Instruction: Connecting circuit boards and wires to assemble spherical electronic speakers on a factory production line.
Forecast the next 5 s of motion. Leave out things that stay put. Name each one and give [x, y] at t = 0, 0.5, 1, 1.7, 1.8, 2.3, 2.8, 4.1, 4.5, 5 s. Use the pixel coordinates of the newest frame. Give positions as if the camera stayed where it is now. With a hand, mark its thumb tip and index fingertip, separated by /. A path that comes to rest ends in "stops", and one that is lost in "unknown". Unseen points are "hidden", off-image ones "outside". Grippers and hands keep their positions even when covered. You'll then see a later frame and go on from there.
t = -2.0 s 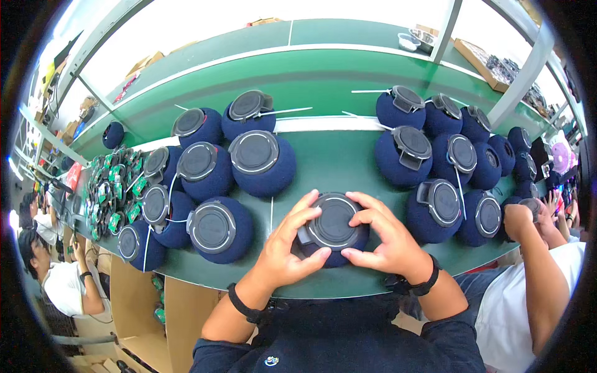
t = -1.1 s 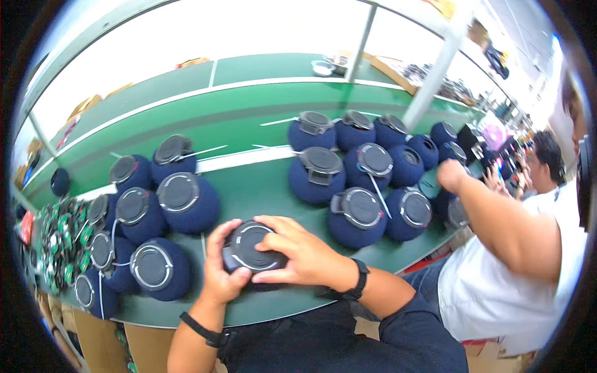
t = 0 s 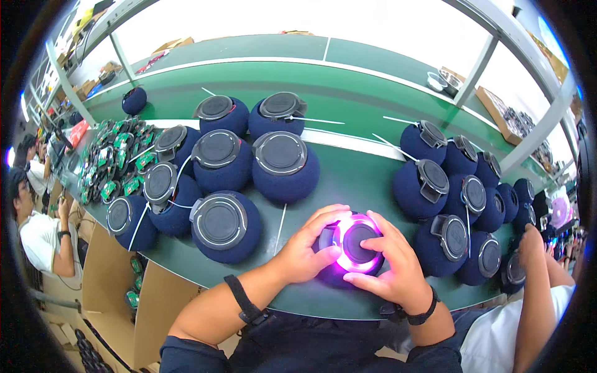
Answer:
left hand: [341, 253]/[347, 214] [352, 259]/[356, 215] [356, 261]/[357, 213] [346, 245]/[350, 205] [344, 242]/[350, 204] [348, 240]/[350, 204] [350, 243]/[352, 206] [350, 245]/[356, 214] [351, 242]/[353, 209] [341, 217]/[344, 195]
right hand: [346, 281]/[365, 245] [352, 278]/[376, 250] [359, 274]/[379, 248] [364, 263]/[378, 247] [366, 261]/[379, 245] [367, 259]/[380, 243] [364, 270]/[383, 245] [368, 260]/[379, 236] [372, 265]/[380, 219] [357, 283]/[374, 232]

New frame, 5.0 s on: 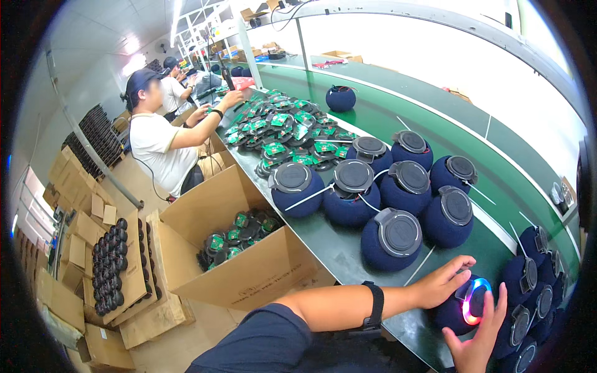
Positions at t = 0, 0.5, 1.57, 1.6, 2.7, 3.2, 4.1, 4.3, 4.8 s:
navy spherical speaker with LED ring cap: [463, 304] [484, 272] [489, 220] [490, 217] [505, 187] stops
left hand: [465, 275]/[472, 260] [454, 260]/[462, 254] [459, 279]/[465, 272] [458, 279]/[465, 273] [452, 270]/[457, 269] [444, 260]/[442, 269] [446, 281]/[447, 278] [445, 273]/[445, 271] [442, 268]/[443, 266]
right hand: [449, 330]/[490, 290] [471, 300]/[510, 261] [472, 245]/[482, 242] [472, 241]/[483, 236] [472, 209]/[490, 199] [471, 255]/[467, 259] [459, 272]/[451, 277] [455, 275]/[449, 275] [454, 275]/[448, 276]

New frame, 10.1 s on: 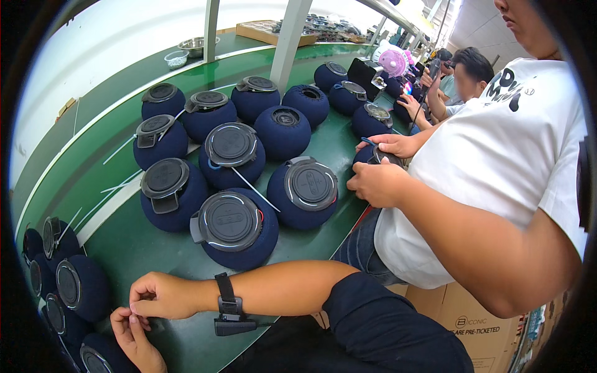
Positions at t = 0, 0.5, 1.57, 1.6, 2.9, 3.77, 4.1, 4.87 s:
open navy speaker shell with wires: [33, 242] [33, 242] [33, 242] [33, 242] [33, 242] [33, 242] [42, 226] [46, 218]
left hand: [129, 314]/[130, 310] [130, 315]/[131, 310] [145, 312]/[140, 307] [146, 312]/[141, 306] [144, 307]/[139, 299] unknown

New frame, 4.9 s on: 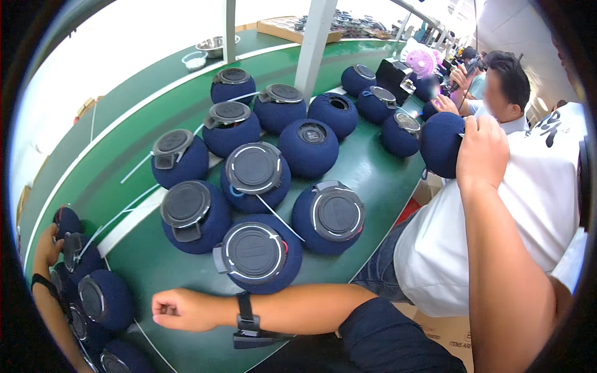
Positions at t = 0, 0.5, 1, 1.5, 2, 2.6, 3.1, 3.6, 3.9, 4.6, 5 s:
open navy speaker shell with wires: [65, 224] [80, 250] [108, 287] [165, 337] [184, 340] [172, 334] [173, 335] [170, 338] stops
right hand: [157, 322]/[164, 320] [153, 315]/[152, 311] [154, 275]/[143, 270] [160, 296]/[150, 301] [180, 245]/[170, 271] [171, 271]/[152, 295] [174, 318]/[161, 313] [177, 322]/[158, 315] [186, 333]/[147, 302] [176, 333]/[151, 312] [174, 322]/[169, 319]

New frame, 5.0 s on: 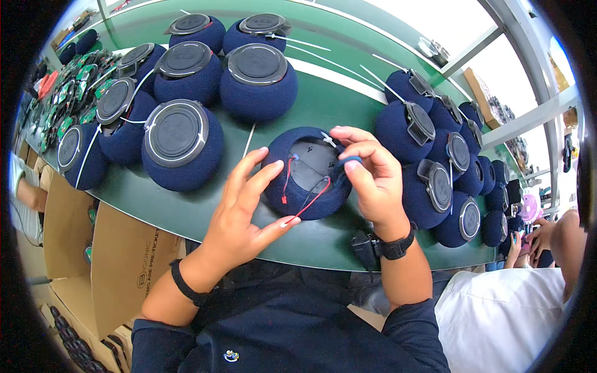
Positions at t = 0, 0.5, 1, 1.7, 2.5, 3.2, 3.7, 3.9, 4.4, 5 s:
open navy speaker shell with wires: [307, 173] [307, 173] [309, 173] [318, 180] [320, 180] [329, 202] [329, 200] [328, 199] [317, 198] [320, 198]
black cap with green circuit board: hidden hidden hidden hidden hidden hidden hidden [55, 134] [56, 121] [42, 173]
right hand: [343, 166]/[338, 160] [360, 195]/[367, 191] [350, 203]/[357, 197] [341, 170]/[349, 150] [345, 155]/[345, 139] [371, 204]/[377, 168] [337, 245]/[381, 188] [334, 242]/[378, 186] [344, 231]/[362, 207] [362, 198]/[366, 196]

